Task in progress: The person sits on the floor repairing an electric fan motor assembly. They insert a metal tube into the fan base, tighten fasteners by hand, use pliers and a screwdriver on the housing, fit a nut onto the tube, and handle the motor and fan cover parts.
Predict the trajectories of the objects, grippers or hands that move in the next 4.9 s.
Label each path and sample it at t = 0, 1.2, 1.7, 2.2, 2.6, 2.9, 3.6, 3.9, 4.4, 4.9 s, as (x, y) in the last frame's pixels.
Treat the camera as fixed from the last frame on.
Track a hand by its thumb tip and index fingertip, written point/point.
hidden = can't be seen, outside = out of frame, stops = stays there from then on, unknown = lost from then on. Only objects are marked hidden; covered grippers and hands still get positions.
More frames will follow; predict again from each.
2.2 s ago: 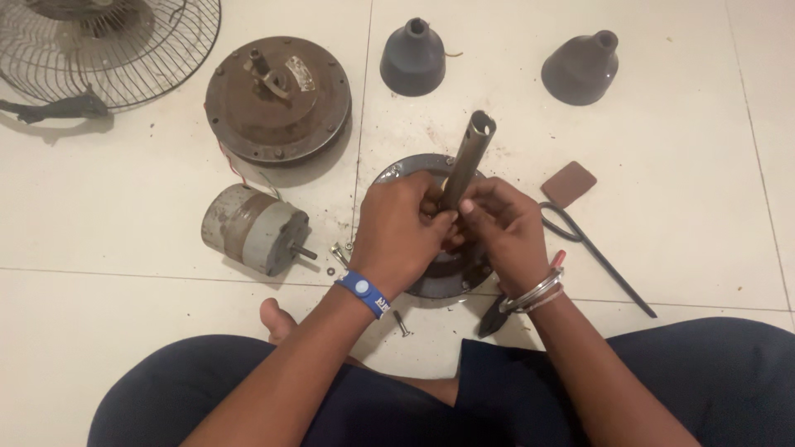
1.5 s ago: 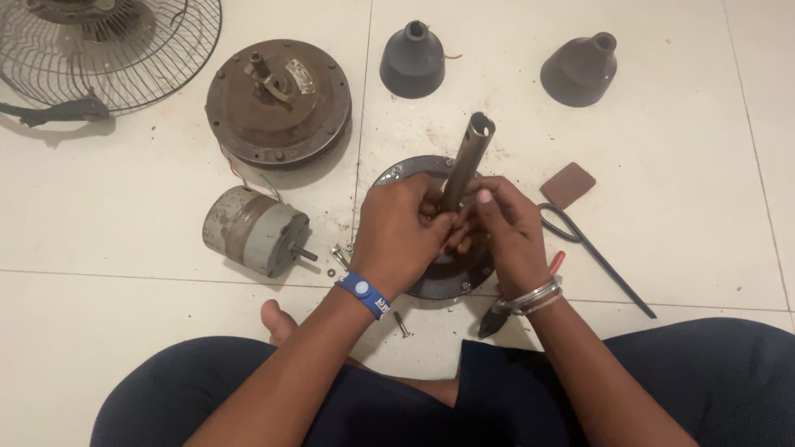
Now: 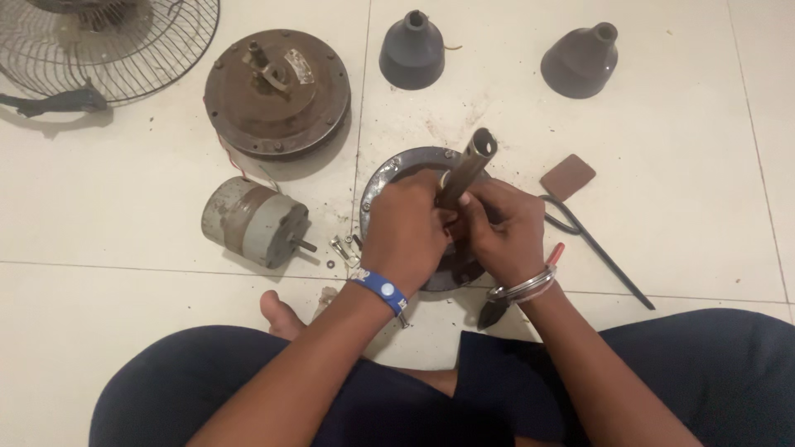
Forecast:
metal tube: (467, 168) (463, 165) (462, 164) (463, 163) (469, 161) (471, 161) (474, 161) (482, 149) (484, 172) (474, 161)
red-handled pliers: (504, 298) (506, 284) (539, 272) (543, 226) (520, 214) (520, 208) (514, 205) (516, 208) (525, 214) (524, 215)
left hand: (445, 212)/(438, 202) (453, 213)/(437, 198) (452, 208)/(437, 194) (459, 219)/(441, 196) (461, 214)/(444, 192) (463, 217)/(443, 194) (463, 215)/(448, 191) (467, 218)/(452, 188) (469, 223)/(460, 185) (469, 226)/(458, 182)
right hand: (464, 195)/(458, 194) (531, 273)/(501, 256) (545, 292)/(527, 277) (546, 248)/(540, 233) (568, 243)/(543, 193) (562, 230)/(546, 186) (547, 219)/(545, 192) (547, 223)/(541, 199) (559, 237)/(539, 221) (536, 236)/(543, 250)

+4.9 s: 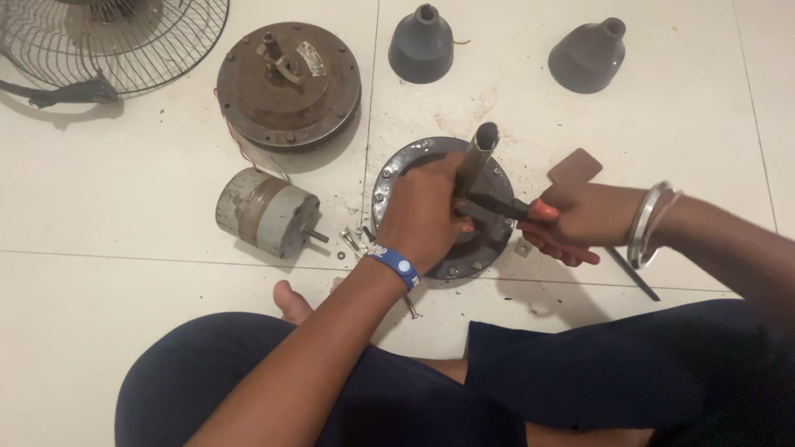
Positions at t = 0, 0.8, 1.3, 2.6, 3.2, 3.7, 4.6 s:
metal tube: (476, 158) (497, 165) (488, 168) (496, 146) (493, 145) (498, 139) (496, 148)
red-handled pliers: (524, 212) (527, 230) (522, 238) (525, 201) (526, 198) (524, 200) (534, 212)
right hand: (536, 233)/(543, 247) (571, 254)/(538, 270) (557, 273)/(515, 272) (552, 213)/(558, 192) (547, 203)/(552, 183) (547, 216)/(552, 184) (554, 229)/(556, 237)

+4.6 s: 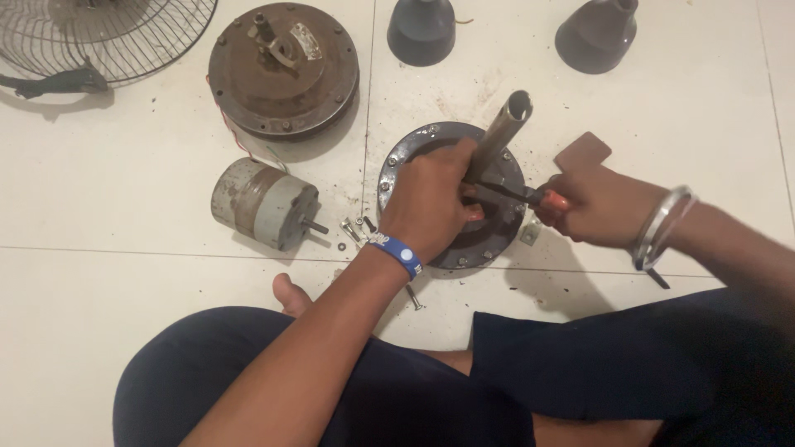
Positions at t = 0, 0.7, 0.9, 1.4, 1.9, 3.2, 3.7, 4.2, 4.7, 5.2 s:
metal tube: (498, 134) (492, 140) (497, 140) (488, 160) (488, 142) (474, 128) stops
red-handled pliers: (537, 199) (531, 208) (531, 206) (527, 214) (557, 193) (542, 215) (537, 213) (530, 204) stops
left hand: (482, 213)/(474, 159) (474, 211)/(466, 165) (475, 209)/(465, 167) (473, 206)/(460, 167) (471, 210)/(459, 169) (350, 176)/(352, 169) (346, 196)/(345, 195) (351, 202)/(352, 199) (347, 203)/(345, 198) (340, 202)/(336, 195)
right hand: (557, 216)/(559, 224) (565, 243)/(547, 243) (575, 241)/(550, 246) (547, 243)/(526, 244) (560, 223)/(556, 220) (536, 222)/(570, 231) (532, 217)/(556, 217) (524, 223)/(536, 219) (524, 227)/(532, 223) (519, 229)/(525, 223)

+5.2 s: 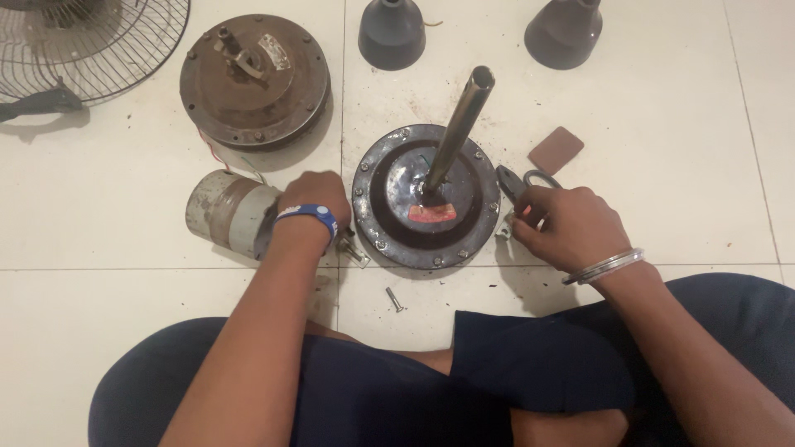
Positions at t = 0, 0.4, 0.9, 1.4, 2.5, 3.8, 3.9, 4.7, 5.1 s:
metal tube: (458, 127) (458, 127) (458, 127) (467, 127) (460, 153) (456, 142) (458, 139) (465, 135) (472, 135)
red-handled pliers: (519, 199) (520, 198) (522, 198) (523, 202) (533, 209) (532, 207) (542, 201) (520, 190) (521, 189)
left hand: (335, 207)/(332, 201) (338, 216)/(336, 211) (343, 204)/(341, 199) (433, 183)/(451, 137) (438, 194)/(449, 168) (445, 191)/(439, 177) (446, 191)/(440, 177) (451, 186)/(443, 176) (451, 185)/(441, 178)
right hand: (515, 225)/(520, 219) (513, 225)/(522, 221) (515, 223)/(524, 218) (513, 217)/(522, 208) (532, 228)/(559, 211) (556, 243)/(531, 225) (561, 237)/(540, 217) (557, 215)/(542, 162) (556, 209)/(552, 166)

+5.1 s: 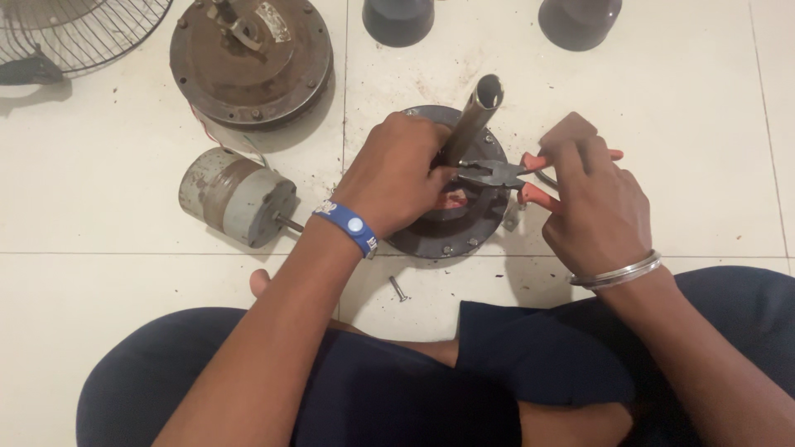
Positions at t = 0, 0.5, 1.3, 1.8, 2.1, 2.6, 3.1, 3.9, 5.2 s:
metal tube: (471, 120) (473, 110) (477, 111) (486, 108) (486, 104) (488, 112) (492, 113) (487, 111) (519, 123)
red-handled pliers: (518, 176) (521, 170) (522, 171) (517, 174) (520, 171) (524, 171) (529, 172) (532, 181) (550, 189)
left hand: (448, 172)/(438, 164) (452, 174)/(444, 160) (450, 174)/(439, 166) (456, 191)/(439, 159) (460, 184)/(446, 150) (465, 183)/(450, 146) (470, 181)/(455, 148) (469, 187)/(457, 148) (480, 193)/(476, 152)
right hand: (552, 197)/(550, 154) (549, 177)/(552, 147) (546, 183)/(567, 162) (543, 188)/(552, 159) (541, 188)/(550, 155) (545, 187)/(550, 160) (556, 188)/(559, 158) (551, 206)/(557, 213) (592, 203)/(587, 235)

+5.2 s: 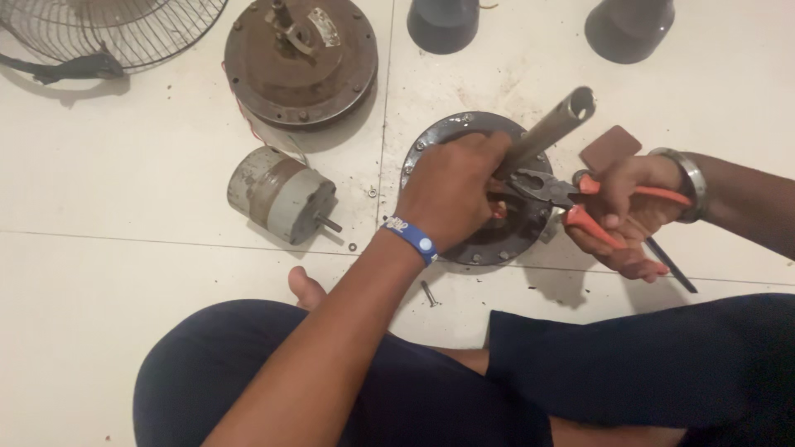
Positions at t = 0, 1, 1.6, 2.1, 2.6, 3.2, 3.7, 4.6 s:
metal tube: (547, 132) (535, 113) (524, 138) (517, 140) (514, 120) (509, 139) (504, 145) (485, 122)
red-handled pliers: (575, 200) (604, 206) (596, 204) (579, 209) (592, 191) (568, 190) (543, 162) (538, 171)
left hand: (502, 200)/(501, 159) (487, 195)/(486, 168) (476, 184)/(491, 154) (472, 182)/(487, 155) (482, 184)/(483, 163) (466, 173)/(498, 141) (472, 181)/(493, 147) (494, 166)/(467, 164)
right hand: (618, 217)/(612, 249) (611, 239)/(613, 248) (598, 230)/(603, 237) (589, 232)/(592, 228) (607, 209)/(608, 199) (587, 202)/(583, 174) (571, 169)/(568, 134) (560, 175)/(558, 159)

